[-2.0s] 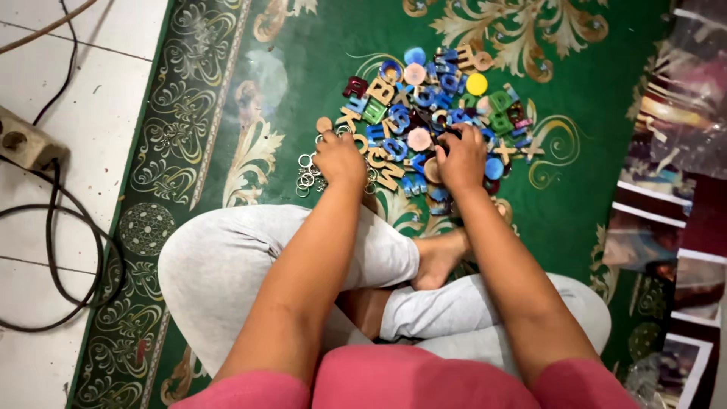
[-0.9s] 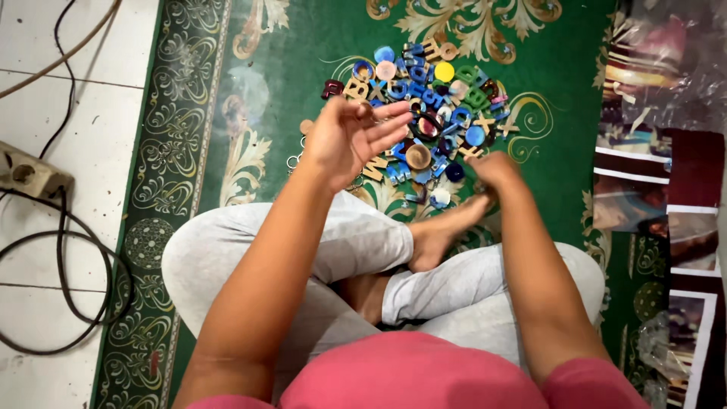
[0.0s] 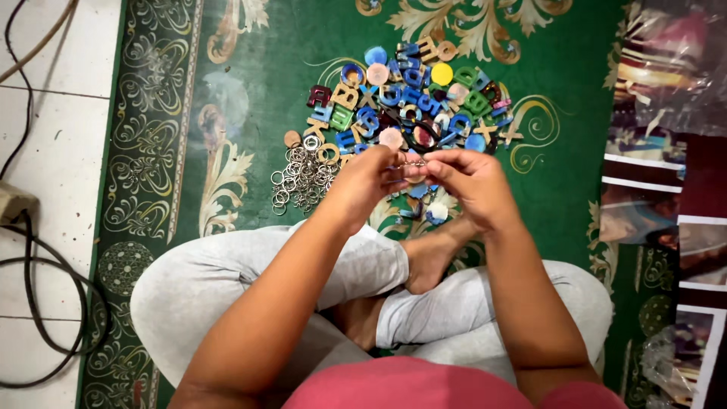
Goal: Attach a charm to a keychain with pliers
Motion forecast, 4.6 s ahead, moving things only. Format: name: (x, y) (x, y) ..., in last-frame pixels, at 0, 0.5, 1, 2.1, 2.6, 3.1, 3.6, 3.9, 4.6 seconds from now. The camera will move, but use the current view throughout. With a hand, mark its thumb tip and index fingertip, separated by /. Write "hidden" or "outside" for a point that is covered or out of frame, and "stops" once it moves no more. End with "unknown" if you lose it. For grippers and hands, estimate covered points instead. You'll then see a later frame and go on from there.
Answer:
black pliers with yellow trim: (415, 131) (415, 131) (415, 131) (450, 153) (483, 202) (462, 216) (479, 183) (470, 181) (461, 175)
small metal keychain connector ring: (415, 164) (436, 171) (433, 175) (389, 129) (434, 176) (428, 189) (429, 184) (427, 182) (430, 166)
left hand: (399, 155)/(402, 163) (408, 174)/(403, 179) (430, 181)/(430, 171) (380, 133)/(386, 128) (416, 182)/(423, 180) (421, 193)/(426, 183) (422, 188)/(419, 178) (423, 185)/(423, 181) (425, 169)/(421, 168)
right hand: (429, 165)/(426, 157) (435, 177)/(444, 157) (439, 180)/(448, 156) (451, 161)/(447, 159) (434, 201)/(451, 174) (431, 194)/(444, 182) (440, 187)/(438, 183) (433, 185)/(430, 181) (431, 165)/(437, 159)

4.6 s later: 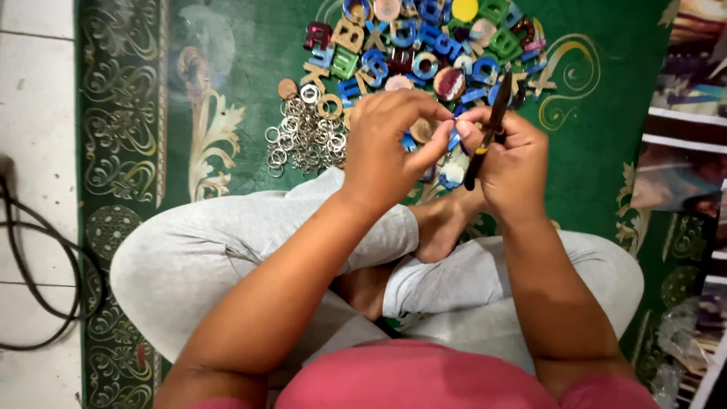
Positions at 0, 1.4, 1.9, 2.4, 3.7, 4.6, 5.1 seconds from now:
black pliers with yellow trim: (490, 132) (465, 162) (468, 149) (471, 158) (472, 154) (471, 147) (531, 123)
small metal keychain connector ring: (456, 120) (440, 98) (439, 98) (442, 110) (445, 109) (446, 95) (471, 118)
left hand: (452, 124)/(446, 122) (429, 96)/(437, 106) (428, 97)/(436, 102) (431, 111)/(432, 125) (439, 105)/(430, 130) (437, 98)/(444, 102) (459, 118)/(465, 116)
right hand: (455, 120)/(462, 112) (480, 179)/(483, 179) (461, 183)/(467, 170) (470, 184)/(487, 187) (465, 184)/(470, 175) (465, 176)/(463, 166) (496, 140)/(488, 139)

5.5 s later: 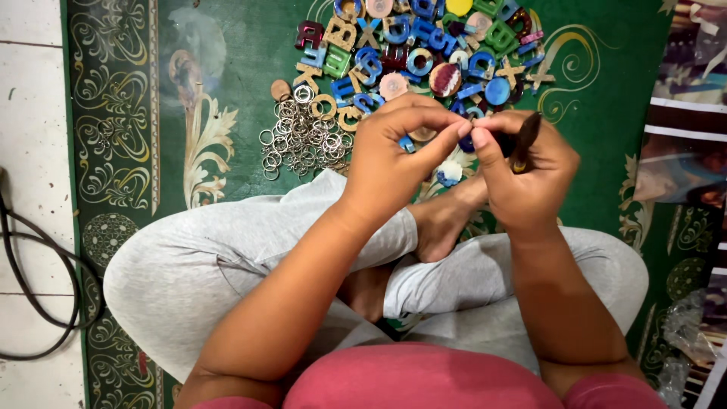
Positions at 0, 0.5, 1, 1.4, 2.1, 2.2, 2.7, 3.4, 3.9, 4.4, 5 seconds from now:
black pliers with yellow trim: (525, 143) (531, 128) (512, 139) (508, 131) (502, 150) (500, 147) (496, 132) (503, 132) (469, 141) (517, 94) (432, 115)
small metal keychain connector ring: (471, 123) (477, 132) (470, 129) (467, 134) (465, 146) (466, 145) (465, 130) (458, 126) (441, 108) (427, 88) (416, 78)
left hand: (463, 129)/(464, 127) (474, 138)/(466, 137) (465, 140)/(458, 138) (460, 135)/(453, 134) (457, 146)/(456, 154) (460, 146)/(461, 150) (460, 140)/(460, 133) (447, 130)/(457, 130) (432, 106)/(445, 104) (422, 89)/(423, 86) (412, 80)/(415, 73)
right hand: (479, 129)/(482, 127) (490, 126)/(487, 129) (478, 129)/(480, 139) (476, 133)/(476, 142) (475, 145)/(475, 146) (475, 146)/(476, 141) (472, 130)/(473, 130) (457, 129)/(463, 119) (443, 147)/(442, 149) (493, 111)/(493, 101) (418, 135)/(436, 105)

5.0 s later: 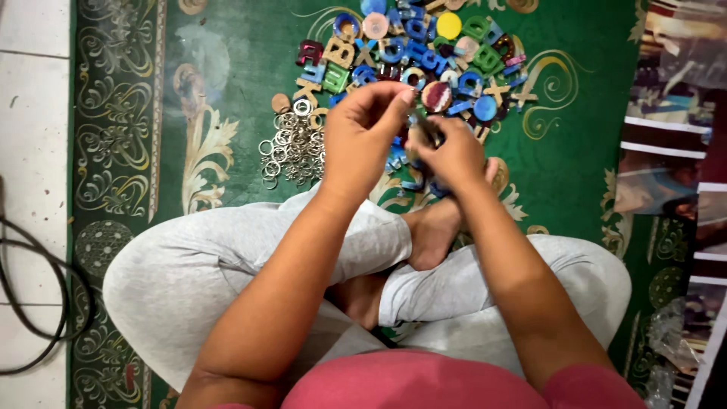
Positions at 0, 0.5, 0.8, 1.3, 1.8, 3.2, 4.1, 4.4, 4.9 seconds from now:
black pliers with yellow trim: (426, 130) (525, 111) (544, 113) (524, 132) (522, 129) (469, 137) (476, 150) (487, 141) (496, 140)
small metal keychain connector ring: (413, 93) (432, 103) (445, 109) (447, 114) (440, 116) (449, 130) (459, 151) (462, 140) (464, 136)
round blue-and-white resin and wood charm: (417, 139) (491, 121) (494, 116) (487, 119) (488, 121) hidden hidden hidden hidden
left hand: (409, 95)/(413, 89) (428, 107)/(427, 102) (436, 118)/(435, 109) (438, 116)/(436, 110) (432, 118)/(432, 111) (450, 130)/(446, 124) (455, 149)/(456, 137) (455, 140)/(457, 138) (460, 136)/(460, 136)
right hand: (412, 149)/(430, 121) (494, 110)/(493, 112) (495, 115)/(511, 94) (474, 130)/(494, 106) (478, 129)/(493, 101) (457, 136)/(467, 124) (464, 151)/(477, 141) (468, 146)/(478, 136) (470, 141)/(470, 136)

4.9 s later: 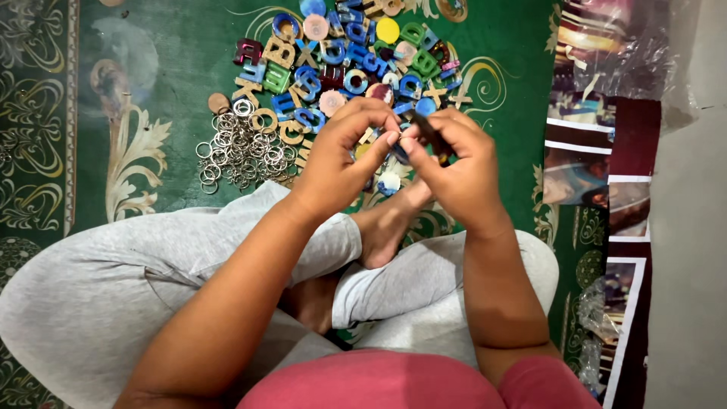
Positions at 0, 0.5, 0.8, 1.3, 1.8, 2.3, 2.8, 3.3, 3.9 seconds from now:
black pliers with yellow trim: (429, 136) (454, 165) (437, 184) (418, 181) (417, 173) (412, 179) (410, 180) (400, 181) (404, 183)
small metal keychain connector ring: (400, 133) (384, 120) (387, 130) (396, 148) (396, 150) (391, 141) (391, 129) (380, 120) (390, 131)
round blue-and-white resin and wood charm: hidden (392, 135) (390, 145) (389, 159) (380, 157) (373, 155) (367, 153) (360, 148) (365, 171)
left hand: (395, 133)/(396, 133) (373, 116)/(384, 119) (379, 127)/(385, 131) (388, 139)/(392, 143) (389, 141)/(393, 145) (383, 135)/(384, 142) (381, 135)/(384, 130) (369, 124)/(371, 121) (377, 127)/(384, 133)
right hand: (405, 139)/(406, 133) (436, 163)/(418, 145) (441, 176)/(427, 172) (403, 199)/(435, 194) (406, 191)/(443, 191) (404, 193)/(429, 194) (391, 194)/(402, 204) (389, 175)/(390, 185) (399, 193)/(389, 169)

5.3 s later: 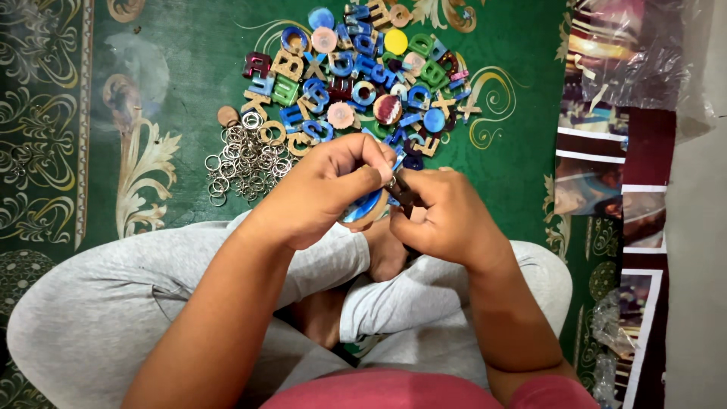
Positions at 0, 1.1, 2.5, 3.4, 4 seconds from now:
black pliers with yellow trim: (403, 195) (417, 161) (455, 143) (453, 127) (425, 143)
small metal keychain connector ring: (389, 178) (363, 120) hidden hidden hidden
round blue-and-white resin and wood charm: (363, 207) (370, 150) hidden hidden hidden
left hand: (379, 174)/(387, 174) (356, 129)/(370, 116) (345, 136)/(332, 111) stops
right hand: (392, 214)/(410, 210) (389, 166)/(392, 156) (440, 146)/(443, 150) (433, 133)/(443, 133) (416, 161)/(428, 150)

